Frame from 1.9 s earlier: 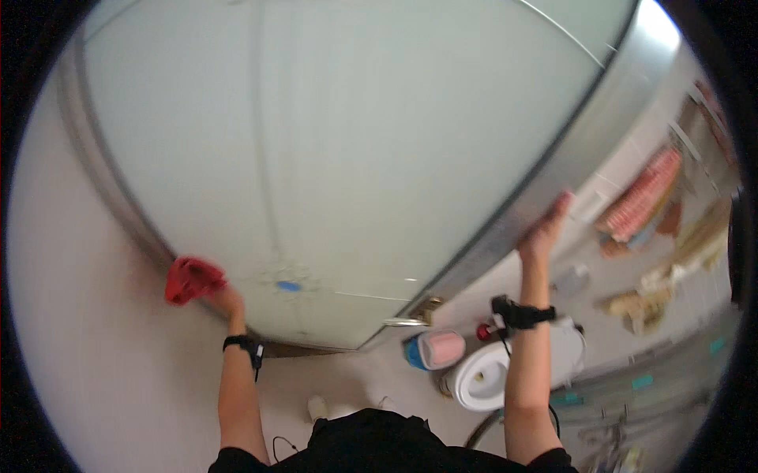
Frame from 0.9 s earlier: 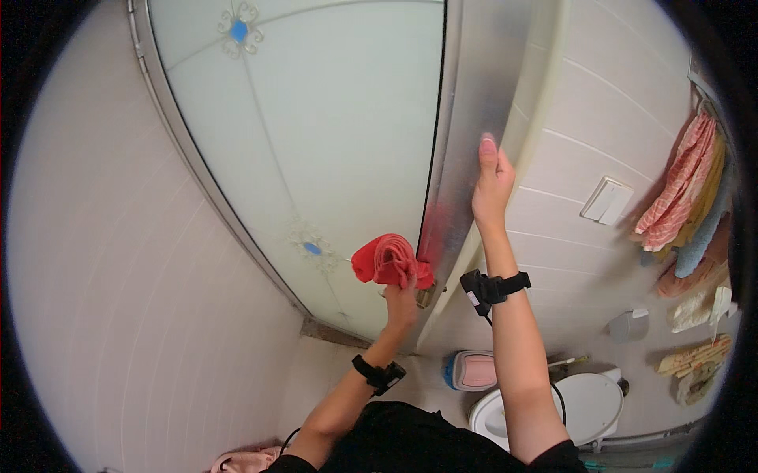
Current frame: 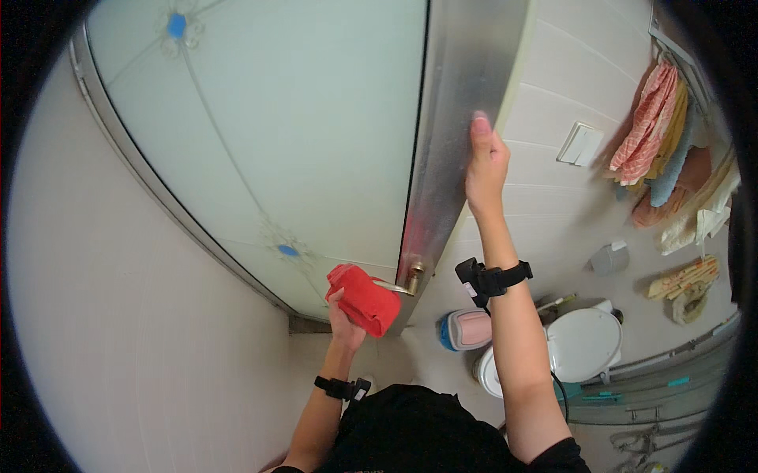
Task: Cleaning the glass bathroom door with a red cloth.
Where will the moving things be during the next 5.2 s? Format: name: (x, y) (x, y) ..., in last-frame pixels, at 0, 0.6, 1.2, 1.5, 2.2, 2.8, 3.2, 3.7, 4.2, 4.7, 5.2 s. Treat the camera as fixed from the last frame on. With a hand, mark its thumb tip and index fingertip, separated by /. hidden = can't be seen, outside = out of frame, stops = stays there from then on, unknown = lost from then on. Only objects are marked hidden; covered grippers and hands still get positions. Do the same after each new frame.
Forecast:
red cloth: (365, 299) (380, 284) (371, 292) (372, 298) (376, 296) (376, 300) (383, 296) (388, 290) (339, 297) (370, 342) (379, 363)
frosted glass door with metal frame: (308, 148) (330, 151) (357, 160) (372, 170) (336, 172) (338, 177) (338, 184) (330, 187) (326, 193) (337, 187) (361, 191)
left hand: (343, 290)/(356, 277) (420, 297)/(402, 289) (391, 282)/(343, 290) (390, 285)/(336, 286) (383, 290)/(370, 299) (368, 286)/(333, 299) (377, 289)/(356, 288) (371, 285)/(359, 296) (324, 293)/(331, 292) (356, 340)/(362, 325) (391, 346)/(369, 330)
right hand: (478, 118)/(464, 139) (502, 129)/(485, 144) (446, 128)/(458, 156) (445, 144)/(459, 168) (463, 135)/(457, 151) (468, 143)/(469, 167) (475, 140)/(472, 167) (486, 137)/(481, 166) (468, 134)/(472, 167) (480, 133)/(475, 160) (456, 143)/(459, 165)

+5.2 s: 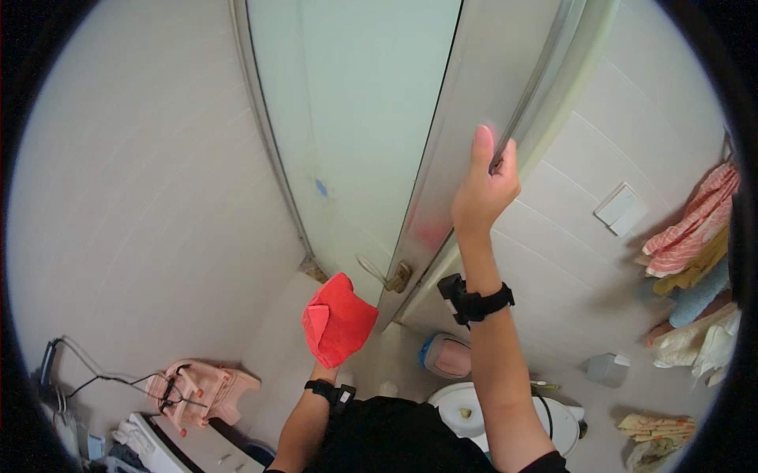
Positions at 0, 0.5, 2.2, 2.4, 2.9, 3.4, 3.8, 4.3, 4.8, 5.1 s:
red cloth: (339, 319) (326, 330) (399, 264) (393, 263) (380, 268) (374, 261) (308, 264) (270, 304) (281, 308) (253, 303)
frosted glass door with metal frame: (385, 136) (366, 139) (383, 108) (364, 98) (352, 107) (355, 116) (361, 109) (389, 105) stops
left hand: (358, 311)/(347, 285) (324, 325)/(331, 301) (384, 254)/(390, 263) (381, 255)/(373, 273) (376, 256)/(363, 269) (362, 244)/(357, 258) (290, 245)/(308, 241) (248, 302)/(266, 292) (230, 285)/(252, 283) (217, 300)/(222, 289)
right hand: (483, 129)/(483, 156) (467, 123)/(470, 146) (425, 239)/(443, 227) (429, 233)/(442, 226) (419, 242)/(432, 232) (419, 247)/(434, 236) (425, 252)/(440, 240) (329, 297)/(329, 283) (300, 297)/(301, 290) (278, 283)/(281, 286)

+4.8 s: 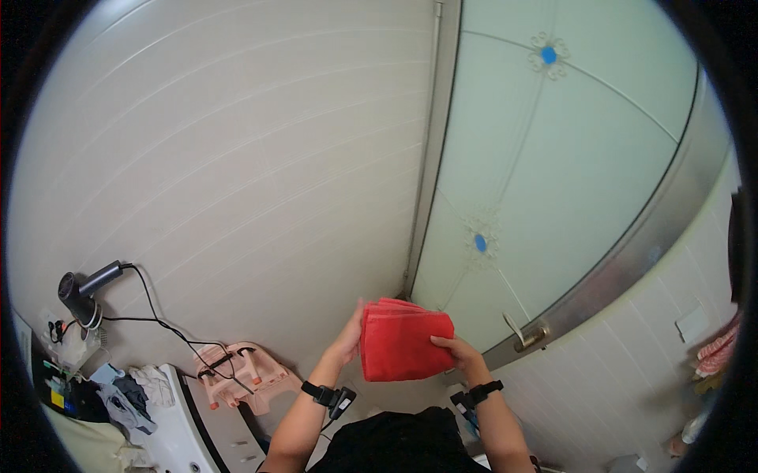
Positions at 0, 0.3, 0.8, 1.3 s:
red cloth: (406, 341) (377, 327) (297, 326) (381, 341)
left hand: (368, 305)/(384, 309) (351, 315)/(353, 305) (256, 330)/(266, 343) (336, 320)/(334, 321)
right hand: (430, 337)/(425, 329) (406, 316)/(400, 318) (311, 305)/(302, 313) (387, 335)/(385, 332)

